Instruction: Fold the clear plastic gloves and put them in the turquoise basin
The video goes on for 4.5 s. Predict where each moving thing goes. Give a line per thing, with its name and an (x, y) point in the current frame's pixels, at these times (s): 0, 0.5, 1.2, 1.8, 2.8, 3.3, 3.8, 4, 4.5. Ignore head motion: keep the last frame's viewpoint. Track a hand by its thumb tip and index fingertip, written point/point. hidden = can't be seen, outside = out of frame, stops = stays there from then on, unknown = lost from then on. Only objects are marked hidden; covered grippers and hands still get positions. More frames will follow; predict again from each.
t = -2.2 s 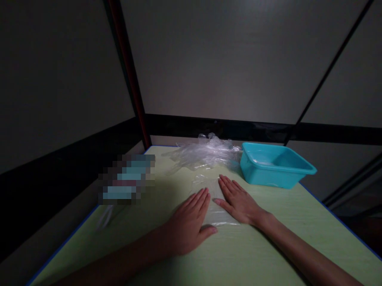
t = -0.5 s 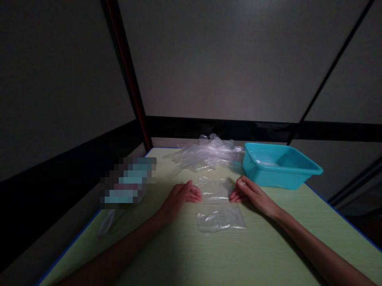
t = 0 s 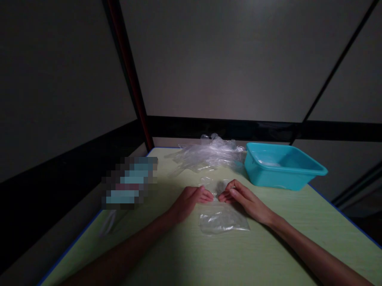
clear plastic glove: (220, 207) (218, 212) (219, 211) (222, 211) (219, 213) stops
left hand: (206, 184)/(214, 199) (204, 186)/(211, 203) (197, 178)/(206, 195) (206, 183)/(213, 201) (201, 184)/(207, 203) (198, 180)/(207, 196) (202, 184)/(212, 202) stops
right hand: (232, 190)/(228, 195) (230, 198)/(228, 202) (237, 187)/(237, 198) (241, 191)/(242, 200) (243, 195)/(247, 201) (247, 213)/(251, 219) (249, 245)/(253, 256) (248, 244)/(253, 255) (251, 241)/(257, 252)

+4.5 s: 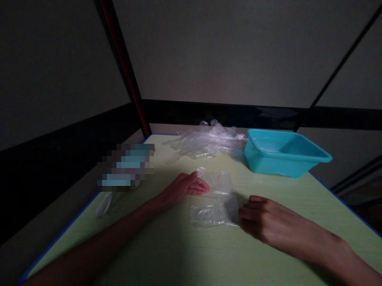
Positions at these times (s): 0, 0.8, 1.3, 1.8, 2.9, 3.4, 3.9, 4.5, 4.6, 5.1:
clear plastic glove: (213, 199) (212, 198) (212, 198) (212, 198) (212, 194) (211, 185) (212, 182) stops
left hand: (200, 171)/(209, 188) (202, 175)/(209, 190) (201, 174)/(209, 190) (202, 175)/(209, 190) (203, 175)/(211, 191) (195, 166)/(209, 185) (200, 167)/(206, 173) (198, 171)/(201, 176) stops
right hand: (245, 224)/(251, 234) (240, 223)/(245, 230) (241, 224)/(244, 229) (242, 229)/(242, 236) (237, 210)/(222, 202) (232, 186)/(238, 200) (223, 176)/(230, 186) (238, 170)/(234, 167) (233, 181)/(226, 168) (234, 185)/(226, 178)

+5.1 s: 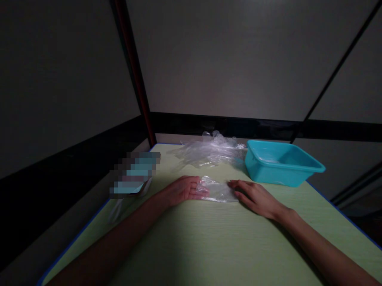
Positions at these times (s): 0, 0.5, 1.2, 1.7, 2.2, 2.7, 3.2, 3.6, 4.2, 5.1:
left hand: (202, 180)/(204, 185) (201, 179)/(202, 181) (198, 177)/(199, 178) (214, 191)/(218, 178) (229, 203)/(223, 182) (208, 196)/(204, 176) (201, 192)/(197, 170) (205, 188)/(206, 170) (218, 238)/(228, 205) unknown
right hand: (237, 193)/(229, 187) (237, 191)/(230, 186) (231, 192)/(225, 176) (223, 198)/(222, 180) (224, 198)/(222, 181) (227, 194)/(223, 179) (238, 182)/(233, 178) (238, 197)/(235, 200) (248, 212)/(234, 211) (248, 211)/(233, 210)

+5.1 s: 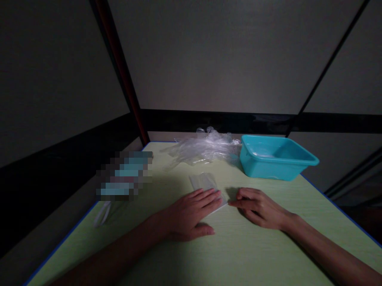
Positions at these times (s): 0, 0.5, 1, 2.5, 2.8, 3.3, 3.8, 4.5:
clear plastic glove: (207, 189) (208, 189) (209, 194) (207, 194) (205, 193) (205, 186) (205, 198) (205, 193)
right hand: (242, 207)/(227, 207) (241, 209)/(226, 208) (241, 209)/(226, 208) (240, 205)/(226, 201) (209, 222)/(190, 208) (198, 222)/(182, 200) (195, 198)/(184, 180) (195, 176)/(188, 169)

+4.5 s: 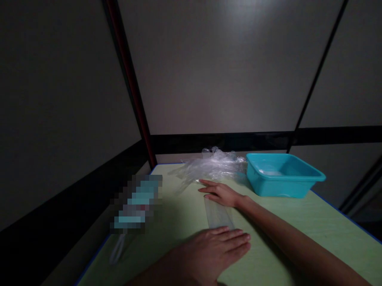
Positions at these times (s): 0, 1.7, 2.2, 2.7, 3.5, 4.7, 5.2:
clear plastic glove: (219, 217) (223, 223) (222, 222) (222, 220) (223, 225) (222, 217) (221, 216)
right hand: (206, 198)/(198, 191) (241, 245)/(250, 251) (239, 245)/(249, 250) (242, 241)/(242, 244) (243, 246)/(252, 249) (243, 251)/(224, 229) (236, 237)/(220, 229)

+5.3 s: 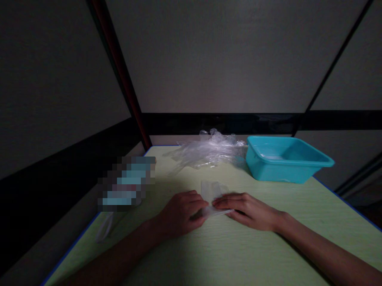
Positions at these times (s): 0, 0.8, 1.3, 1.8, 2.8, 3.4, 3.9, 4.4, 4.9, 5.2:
clear plastic glove: (214, 198) (213, 188) (213, 189) (207, 189) (213, 188) (214, 189) (215, 190) (214, 191) (209, 192) (209, 191)
left hand: (206, 215)/(209, 210) (205, 196)/(200, 179) (205, 194)/(197, 172) (205, 194)/(198, 172) (205, 194)/(202, 174) (205, 193)/(201, 173) (205, 192)/(201, 173) (205, 192)/(202, 173) (205, 192)/(202, 175) (200, 190)/(203, 180)
right hand: (227, 215)/(213, 211) (217, 183)/(220, 189) (221, 183)/(222, 170) (205, 209)/(205, 181) (212, 178)/(216, 179) (214, 179)/(219, 178) (215, 180)/(217, 176) (217, 182)/(208, 174) (207, 211)/(204, 186) (207, 214)/(207, 183)

